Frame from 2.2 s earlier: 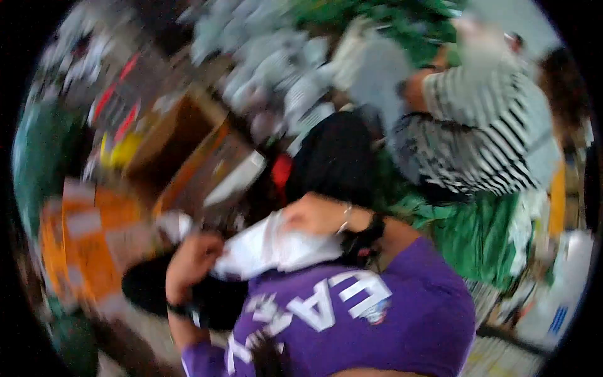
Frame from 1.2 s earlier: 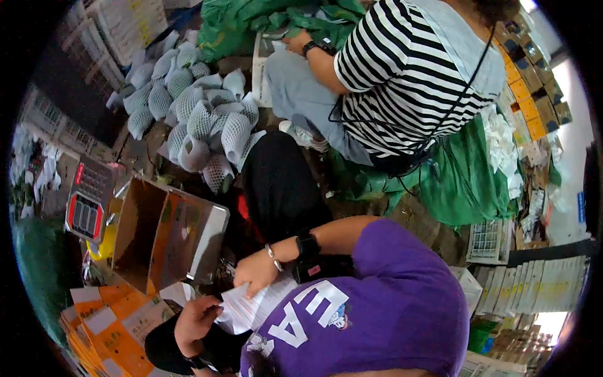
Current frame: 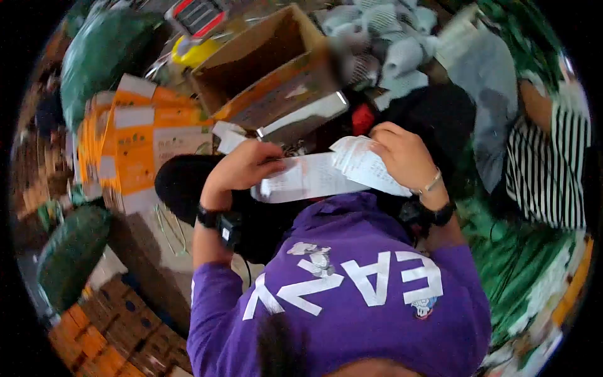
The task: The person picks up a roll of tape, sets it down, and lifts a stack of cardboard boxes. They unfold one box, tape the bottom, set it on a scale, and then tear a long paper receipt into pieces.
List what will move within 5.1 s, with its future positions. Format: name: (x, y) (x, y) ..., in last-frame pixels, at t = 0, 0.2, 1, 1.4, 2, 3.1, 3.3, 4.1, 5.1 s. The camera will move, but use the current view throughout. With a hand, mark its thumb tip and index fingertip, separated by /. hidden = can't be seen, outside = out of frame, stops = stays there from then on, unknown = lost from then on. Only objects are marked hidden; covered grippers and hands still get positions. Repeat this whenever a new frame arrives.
stack of torn white receipt slips: (367, 166) (294, 207) (321, 216) (298, 212) (301, 208) (321, 192) (318, 203) (295, 218) (303, 203)
long white paper receipt strip: (292, 179) (256, 210) (260, 193) (270, 179) (260, 189) (262, 191) (265, 191) (268, 191) (260, 205)
left hand: (271, 167)/(265, 166) (287, 169)/(287, 164) (255, 174)/(256, 174) (286, 176)/(283, 169) (278, 180)/(277, 174) (273, 167)/(267, 163) (277, 169)/(272, 167) (290, 173)/(284, 174) (272, 181)/(269, 176)
right hand: (362, 148)/(362, 147) (337, 166)/(336, 161) (315, 198)/(323, 193) (301, 195)/(307, 184) (300, 195)/(310, 187) (322, 169)/(330, 165) (318, 182)/(321, 178) (296, 200)/(305, 193) (301, 184)/(301, 169)

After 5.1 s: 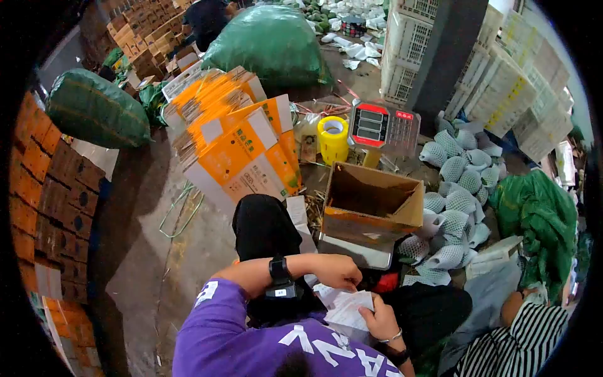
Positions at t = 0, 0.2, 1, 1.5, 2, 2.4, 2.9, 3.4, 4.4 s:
stack of torn white receipt slips: (351, 314) (350, 314) (400, 324) (363, 323) (364, 309) (353, 319) (368, 312) (356, 321) (354, 318)
long white paper receipt strip: (325, 294) (325, 293) (341, 263) (341, 290) (334, 287) (337, 293) (337, 297) (329, 293) (340, 292)
left hand: (353, 290)/(351, 284) (354, 288)/(351, 283) (349, 244)/(344, 242) (353, 278)/(349, 274) (360, 279)/(356, 276) (355, 286)/(350, 281) (351, 286)/(347, 281) (342, 280)/(340, 277) (352, 280)/(351, 279)
right hand: (362, 304)/(366, 295) (360, 306)/(363, 306) (408, 313)/(402, 309) (374, 310)/(374, 309) (377, 295)/(375, 289) (363, 302)/(368, 304) (382, 298)/(380, 293) (365, 304)/(368, 300) (368, 309)/(366, 309)

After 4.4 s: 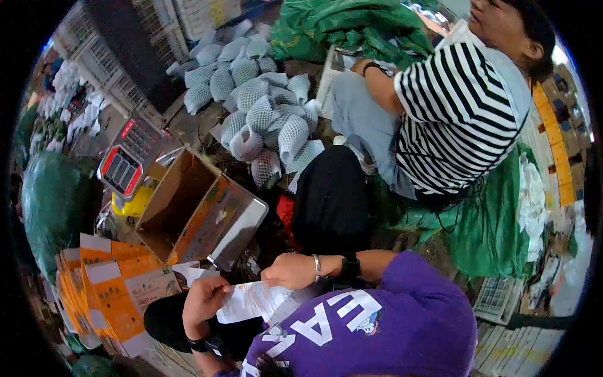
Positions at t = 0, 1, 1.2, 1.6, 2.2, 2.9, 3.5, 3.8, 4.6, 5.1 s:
stack of torn white receipt slips: (271, 300) (285, 286) (279, 301) (283, 296) (271, 290) (270, 292) (268, 262) (236, 246) (232, 274) (236, 269)
long white paper receipt strip: (236, 305) (239, 299) (243, 303) (239, 303) (241, 295) (232, 301) (159, 313) (129, 308) (149, 287) (164, 273)
left hand: (229, 288)/(228, 288) (229, 286)/(229, 285) (238, 291)/(238, 285) (230, 293)/(228, 291) (236, 281)/(235, 278) (223, 283)/(222, 281) (140, 302)/(140, 298) (94, 298)/(97, 295) (145, 284)/(146, 281) (180, 279)/(181, 280)
right hand: (268, 284)/(270, 282) (271, 275)/(271, 268) (262, 287)/(260, 280) (262, 286)/(268, 280) (266, 271)/(264, 266) (261, 279)/(263, 274) (259, 247)/(259, 246) (226, 238)/(226, 241) (221, 261)/(222, 263) (226, 257)/(226, 258)

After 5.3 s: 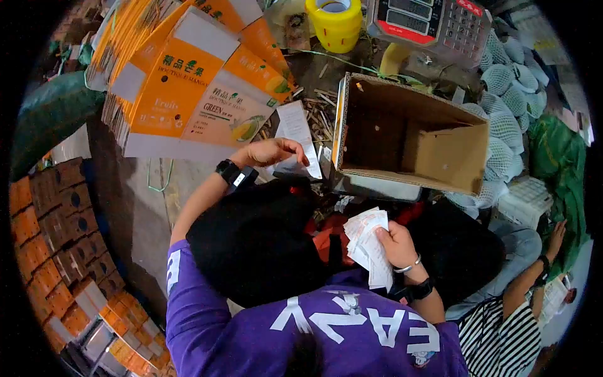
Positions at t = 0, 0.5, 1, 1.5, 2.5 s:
long white paper receipt strip: (296, 137) (282, 117) (286, 115) (291, 117) (291, 123)
left hand: (296, 157)/(298, 161) (278, 92)/(285, 91) (308, 139)/(310, 137) (303, 142)/(309, 143) (294, 100)/(298, 100)
right hand: (377, 227)/(373, 226) (375, 226)/(373, 228) (374, 227)/(371, 224) (370, 227)/(369, 226) (364, 232)/(365, 228)

